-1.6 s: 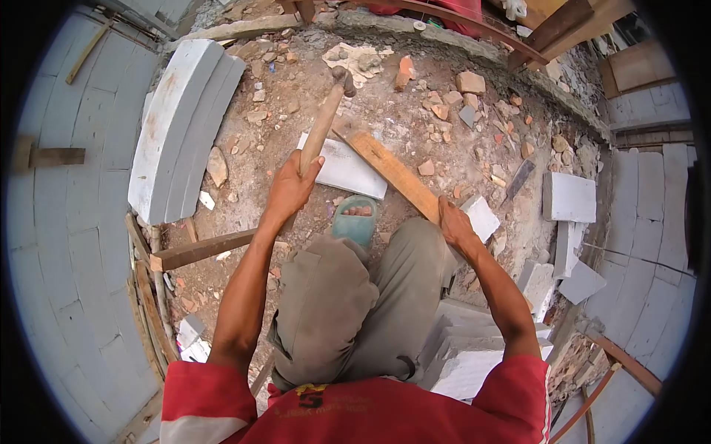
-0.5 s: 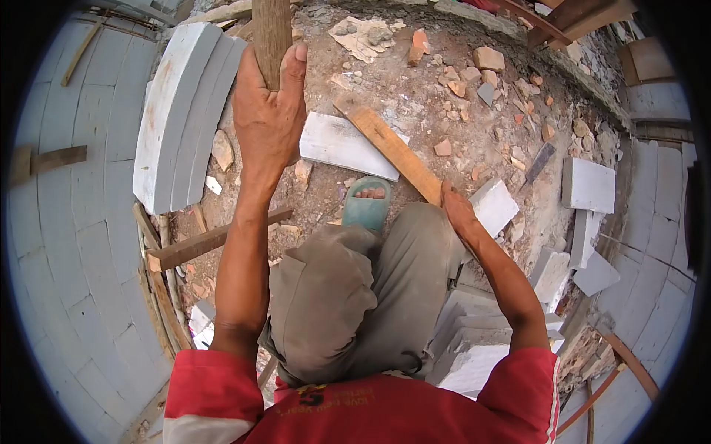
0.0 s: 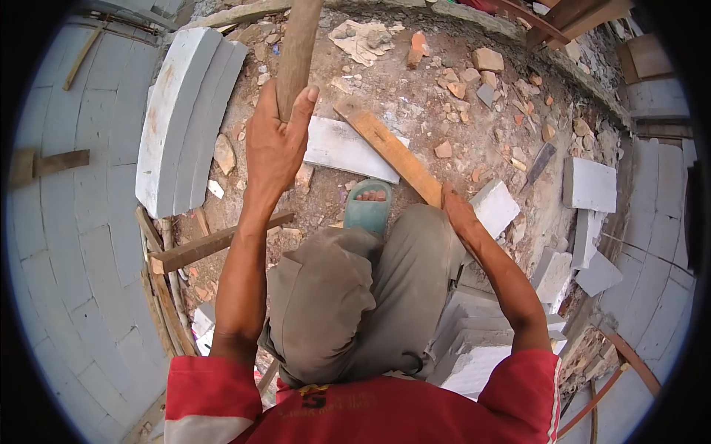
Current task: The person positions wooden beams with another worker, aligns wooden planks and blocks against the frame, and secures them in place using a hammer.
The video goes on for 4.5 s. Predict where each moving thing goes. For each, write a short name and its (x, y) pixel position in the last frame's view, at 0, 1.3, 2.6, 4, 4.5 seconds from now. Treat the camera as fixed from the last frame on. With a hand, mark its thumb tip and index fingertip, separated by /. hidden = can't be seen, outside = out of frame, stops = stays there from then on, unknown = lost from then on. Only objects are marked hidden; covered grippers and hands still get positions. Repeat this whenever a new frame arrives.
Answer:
hammer with wooden handle: (298, 47) (308, 101) (314, 140) (321, 172) (321, 172)
long light-brown wooden beam: (420, 179) (423, 180) (442, 173) outside outside
left hand: (313, 88)/(296, 99) (320, 142)/(302, 136) (322, 181)/(311, 181) (312, 142)/(276, 110) (286, 114)/(267, 93)
right hand: (446, 198)/(447, 194) (447, 201)/(451, 191) (452, 201)/(463, 177) (399, 70)/(444, 11) (268, 33)/(293, 11)

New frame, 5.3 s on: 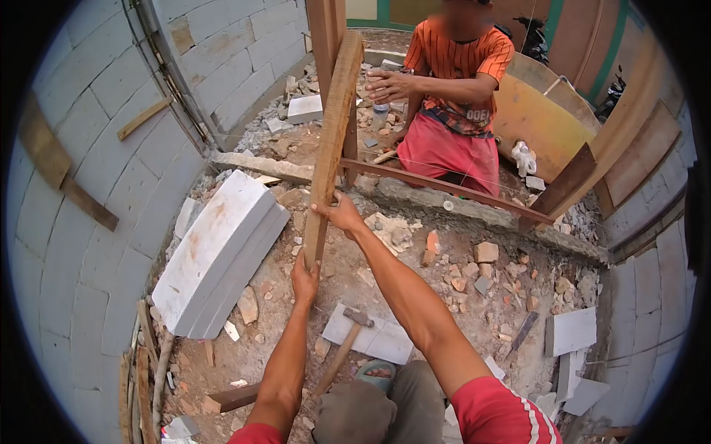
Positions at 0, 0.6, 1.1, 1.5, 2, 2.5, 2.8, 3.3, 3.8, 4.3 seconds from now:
long light-brown wooden beam: (329, 155) (323, 150) (321, 147) (322, 150) (332, 154) (336, 184) (333, 187) (330, 192) (314, 236) (316, 233)
left hand: (317, 262)/(302, 248) (308, 259)/(292, 246) (309, 259)/(294, 247) (306, 262)/(289, 249) (309, 258)/(295, 243) (313, 285)/(299, 273) (312, 288)/(297, 274) (311, 295)/(297, 282) (334, 353)/(327, 336) (321, 368)/(307, 349)
right hand: (311, 207)/(321, 196) (304, 205)/(313, 194) (305, 208)/(317, 191) (305, 208)/(315, 191) (313, 206)/(323, 190) (319, 234)/(326, 222) (317, 235)/(323, 223) (316, 243)/(322, 230) (311, 242)/(318, 231) (312, 242)/(317, 233)

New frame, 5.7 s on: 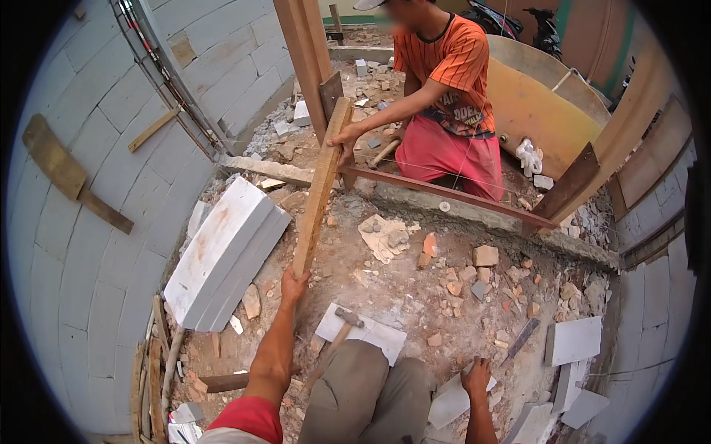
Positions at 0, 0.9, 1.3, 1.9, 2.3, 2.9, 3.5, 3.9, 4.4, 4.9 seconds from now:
long light-brown wooden beam: (321, 186) (325, 189) (323, 191) (324, 189) (326, 190) (325, 186) (317, 200) stops
left hand: (310, 270)/(303, 262) (310, 273)/(303, 263) (309, 273)/(304, 264) (309, 272)/(303, 263) (310, 271)/(303, 261) (311, 276)/(304, 263) (308, 0)/(288, 0) (304, 4)/(293, 4) stops
right hand: (462, 372)/(478, 357) (443, 403)/(470, 386) (448, 410)/(467, 388) (448, 411)/(465, 394) (461, 325)/(468, 321) (306, 181)/(331, 178) (304, 186)/(332, 182) stops

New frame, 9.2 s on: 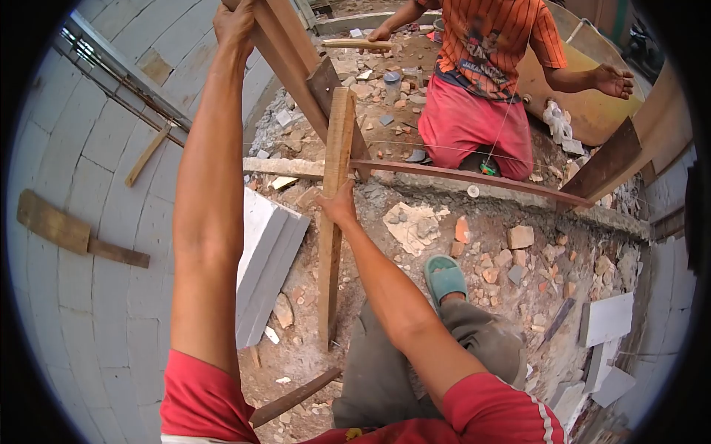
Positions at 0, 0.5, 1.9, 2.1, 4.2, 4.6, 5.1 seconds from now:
long light-brown wooden beam: (332, 211) (333, 212) (332, 210) (333, 210) (334, 227) (333, 236) (336, 236)
left hand: outside outside outside outside (287, 196)/(269, 174) (339, 381)/(337, 376) (296, 397)/(268, 390)
right hand: (315, 197)/(347, 181) (316, 197)/(351, 180) (316, 195)/(347, 181) (316, 195)/(346, 181) (315, 196)/(349, 179) (318, 196)/(338, 183) (334, 187)/(363, 179)

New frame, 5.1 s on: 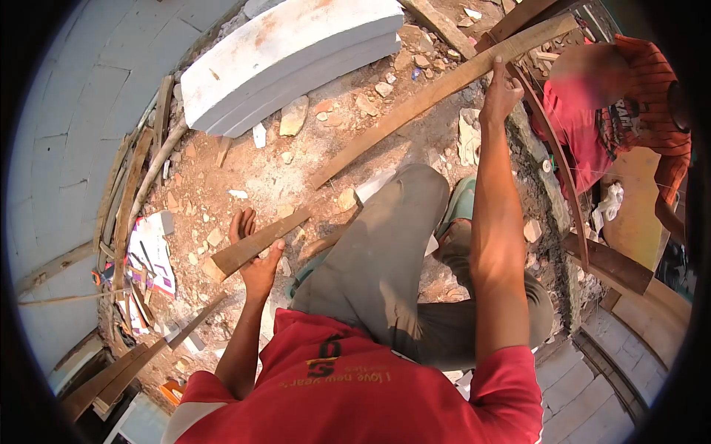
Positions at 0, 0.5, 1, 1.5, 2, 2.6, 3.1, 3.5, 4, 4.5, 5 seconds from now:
long light-brown wooden beam: (439, 91) (444, 87) (435, 93) (438, 94) (426, 100) stops
dark-brown pointed wooden stake: (259, 242) (257, 241) (256, 241) (253, 239) (253, 239) (251, 245) (244, 237) (242, 243) (225, 286) (138, 265) (156, 252)
left hand: (281, 240)/(245, 214) (271, 226)/(268, 228) (271, 225)/(268, 237) (272, 225)/(268, 239) (273, 226)/(269, 238) (271, 229)/(269, 239) (265, 227)/(263, 238) (266, 231)/(261, 241) (242, 259)/(238, 271) (101, 270)/(112, 275) (150, 242)/(158, 250)
right hand: (494, 58)/(507, 76) (475, 65)/(499, 83) (452, 70)/(469, 78) stops

